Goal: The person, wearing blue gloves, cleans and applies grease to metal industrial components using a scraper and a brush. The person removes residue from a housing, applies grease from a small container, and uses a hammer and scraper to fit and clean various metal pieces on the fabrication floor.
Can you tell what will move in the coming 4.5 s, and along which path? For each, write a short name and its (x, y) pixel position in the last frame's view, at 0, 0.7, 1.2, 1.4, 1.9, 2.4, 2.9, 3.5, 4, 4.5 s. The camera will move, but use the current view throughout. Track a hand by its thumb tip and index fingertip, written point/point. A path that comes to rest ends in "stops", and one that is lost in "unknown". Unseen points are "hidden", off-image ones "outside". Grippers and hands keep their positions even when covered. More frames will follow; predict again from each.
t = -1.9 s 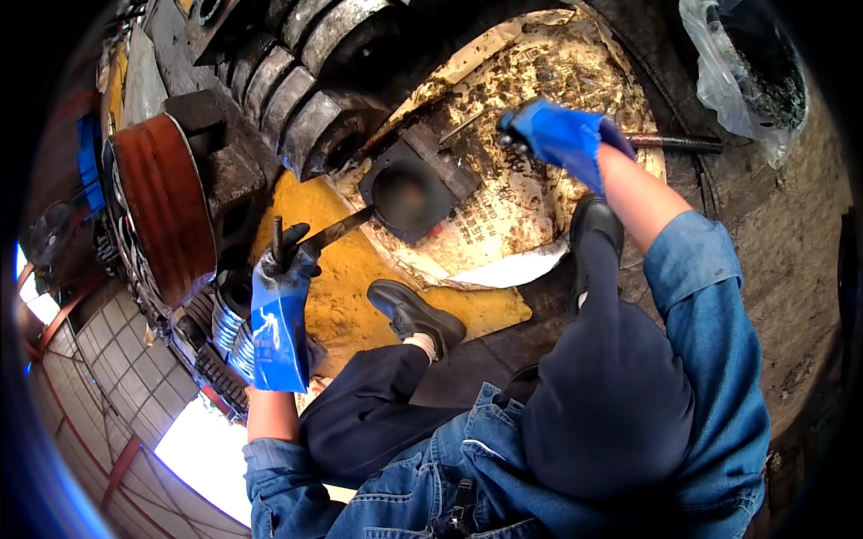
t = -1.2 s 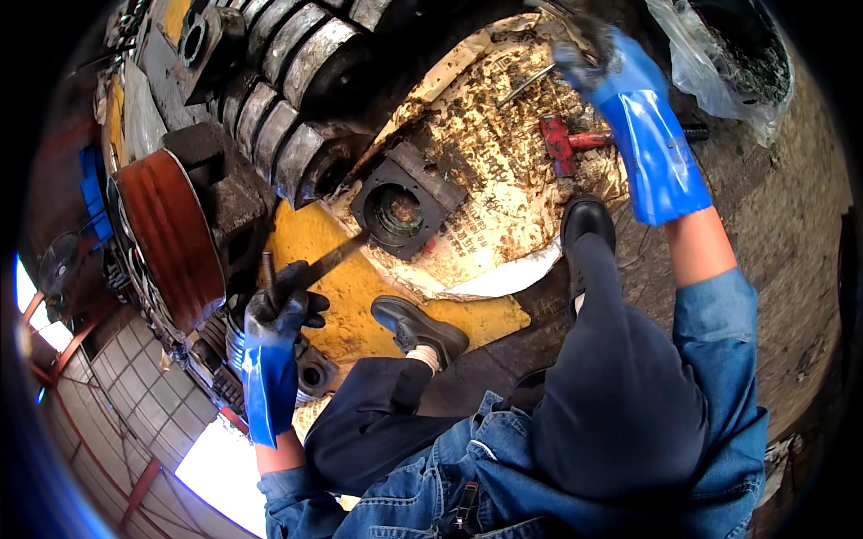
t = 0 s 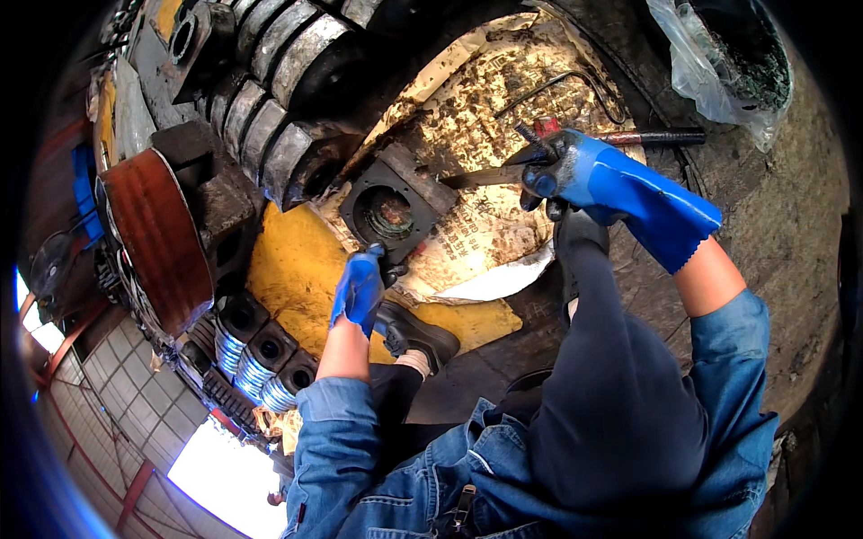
flat metal scraper with cross handle: (504, 175) (487, 189) (483, 158) (472, 170) (451, 156) (456, 155) (426, 155) (659, 66) (777, 159) (656, 124)
left hand: (379, 243)/(390, 243) (381, 244)/(392, 243) (379, 246)/(392, 242) (384, 241)/(396, 240) (379, 242)/(394, 238) (379, 245)/(392, 243) (381, 244)/(391, 244) (386, 226)/(394, 228) (378, 236)/(394, 242) (380, 234)/(392, 233)
right hand: (517, 180)/(514, 175) (505, 205)/(509, 197) (500, 171)/(491, 160) (491, 184)/(487, 176) (459, 169)/(457, 166) (499, 172)/(486, 167) (455, 135)/(453, 136) (714, 98)/(699, 95) (788, 195)/(785, 213) (708, 155)/(682, 142)

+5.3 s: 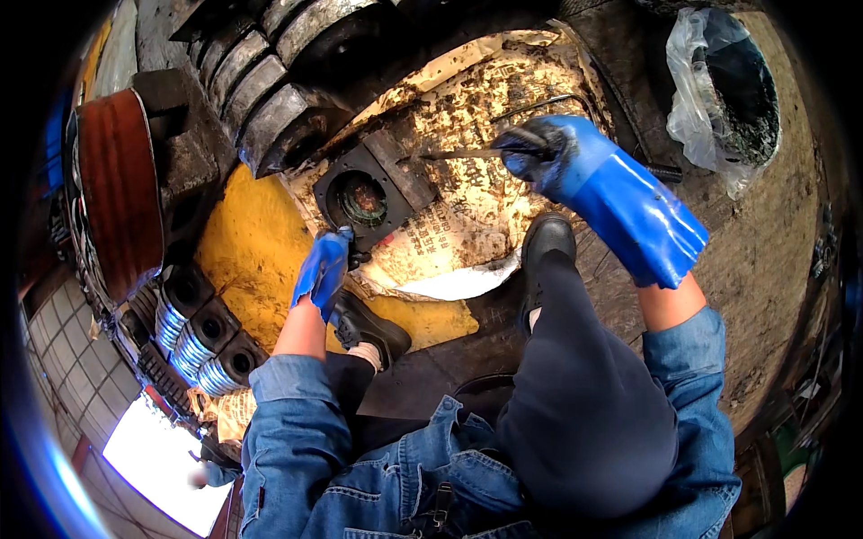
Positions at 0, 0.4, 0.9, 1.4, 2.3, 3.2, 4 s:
flat metal scraper with cross handle: (479, 154) (450, 165) (451, 156) (461, 169) (438, 134) (421, 150) (445, 156)
right hand: (509, 161)/(503, 149) (493, 178)/(473, 158) (483, 163)/(479, 149) (493, 181)/(479, 162) (474, 117)/(455, 106) (452, 124)/(440, 116) (468, 156)/(478, 148)

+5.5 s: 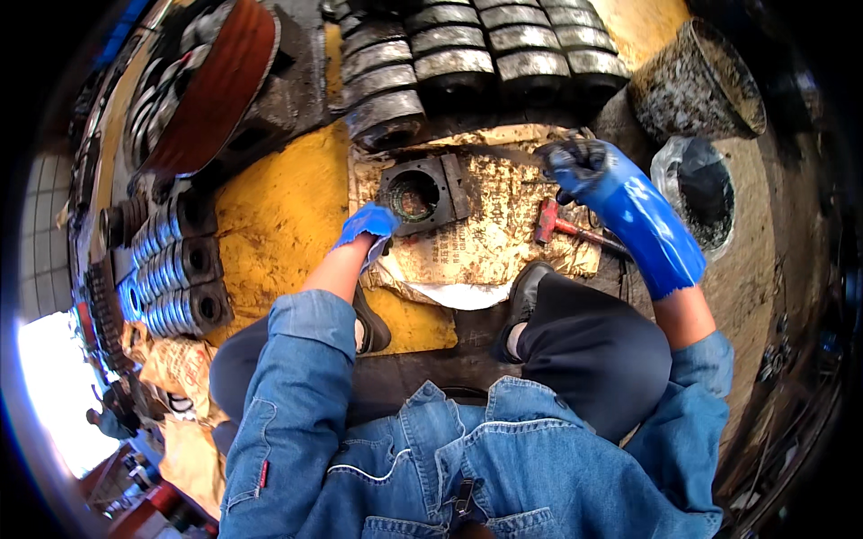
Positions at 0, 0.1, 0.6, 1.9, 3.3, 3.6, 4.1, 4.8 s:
flat metal scraper with cross handle: (550, 167) (502, 171) (451, 244) (454, 197) (467, 189) (466, 186) (465, 188) (466, 172)
left hand: (397, 218)/(390, 220) (384, 193)/(375, 199) (289, 166)/(284, 157) (278, 206)/(273, 203) (272, 214)/(268, 214) (271, 210)/(267, 210) (273, 212)/(269, 213) (290, 209)/(286, 206)
right hand: (547, 168)/(544, 169) (512, 183)/(519, 187) (457, 261)/(461, 256) (457, 231)/(464, 216) (488, 219)/(483, 201) (483, 212)/(481, 195) (476, 219)/(482, 206) (499, 184)/(480, 169)

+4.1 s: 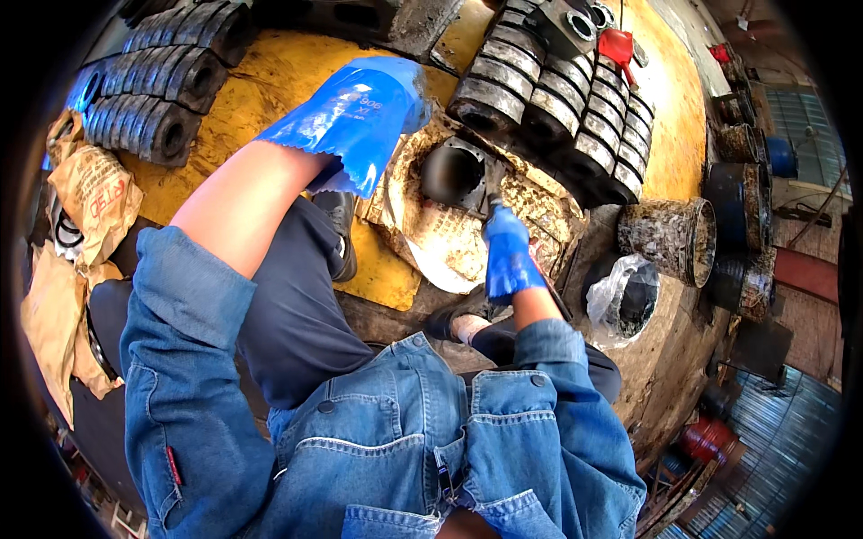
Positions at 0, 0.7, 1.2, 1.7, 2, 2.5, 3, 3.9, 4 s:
flat metal scraper with cross handle: (494, 193) (500, 182) (486, 177) (462, 223) (453, 219) (445, 181) (441, 190) (496, 149) (510, 149)
left hand: (417, 103)/(395, 98) (425, 113)/(407, 105) (416, 107)/(390, 102) (416, 107)/(398, 95) (411, 110)/(394, 94) (411, 110)/(397, 96) (410, 113)/(395, 97) (422, 126)/(412, 118) (428, 126)/(419, 119)
right hand: (489, 220)/(494, 213) (519, 207)/(510, 187) (493, 192)/(493, 180) (489, 259)/(473, 236) (473, 254)/(466, 227) (455, 205)/(459, 195) (444, 216)/(450, 210) (499, 159)/(500, 164) (504, 157)/(509, 162)

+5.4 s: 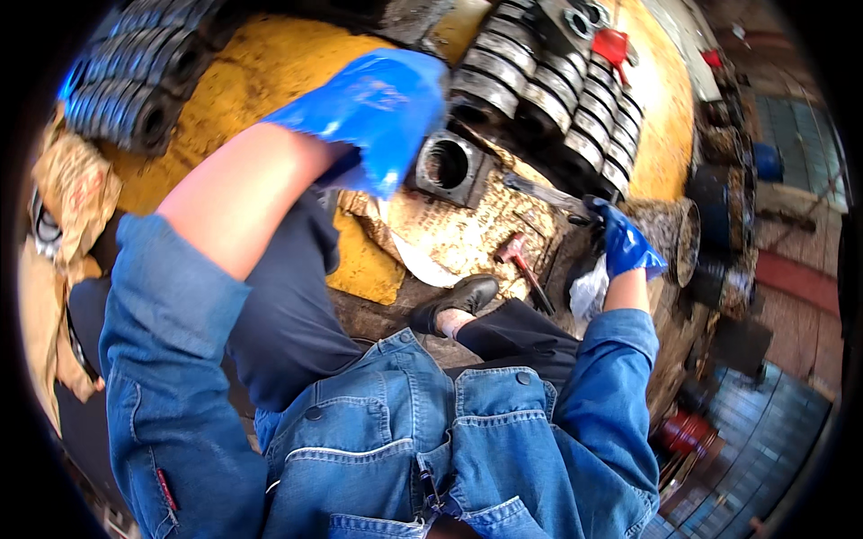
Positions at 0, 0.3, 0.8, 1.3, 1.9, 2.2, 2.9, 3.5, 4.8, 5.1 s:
flat metal scraper with cross handle: (560, 201) (639, 288) (617, 282) (590, 243) (480, 161) (463, 153) (461, 145) (479, 149) (453, 166) (520, 199)
left hand: (443, 111)/(432, 91) (406, 98)/(394, 88) (407, 117)/(399, 109) (421, 113)/(411, 104) (419, 108)/(401, 99) (420, 113)/(413, 100) (413, 112)/(404, 100) (410, 110)/(403, 100) (430, 117)/(416, 107) (406, 102)/(393, 88)
right hand: (600, 202)/(594, 210) (657, 291)/(649, 293) (597, 275)/(599, 278) (608, 249)/(601, 250) (480, 165)/(481, 164) (473, 152)/(474, 152) (462, 163)/(461, 160) (498, 171)/(483, 161) (475, 167)/(469, 166) (537, 203)/(535, 202)

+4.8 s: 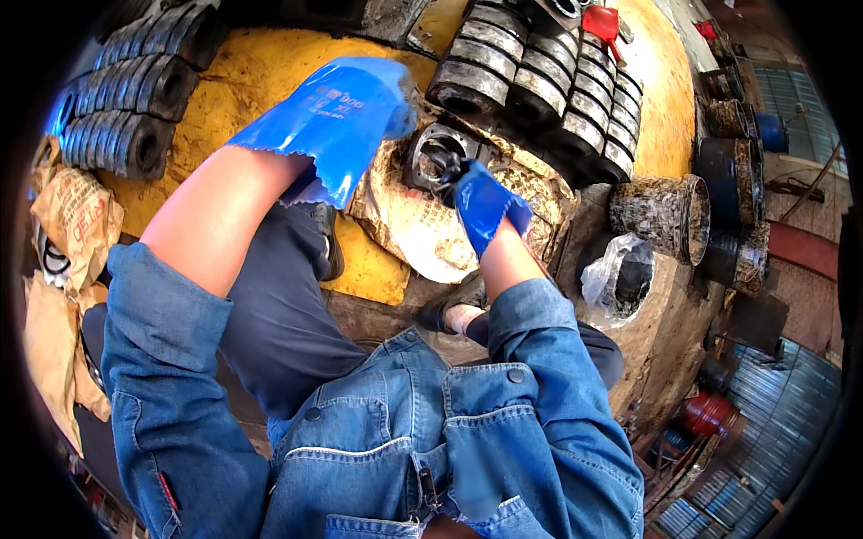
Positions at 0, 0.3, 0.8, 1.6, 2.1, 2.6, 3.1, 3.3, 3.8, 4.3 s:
flat metal scraper with cross handle: (445, 160) (517, 188) (640, 274) (491, 179) (458, 168) (459, 160) (568, 185) (632, 247) (593, 311) (652, 268)
left hand: (408, 115)/(394, 106) (382, 102)/(369, 90) (361, 110)/(354, 105) (375, 117)/(362, 106) (395, 123)/(391, 110) (395, 129)/(388, 116) (382, 119)/(368, 111) (362, 97)/(350, 86) (368, 107)/(352, 93) (389, 83)/(369, 73)
right hand: (468, 160)/(461, 160) (535, 191)/(533, 190) (641, 278)/(634, 280) (510, 202)/(504, 198) (479, 188)/(473, 185) (485, 170)/(482, 169) (571, 203)/(566, 185) (641, 261)/(632, 261) (592, 335)/(593, 326) (655, 299)/(648, 295)

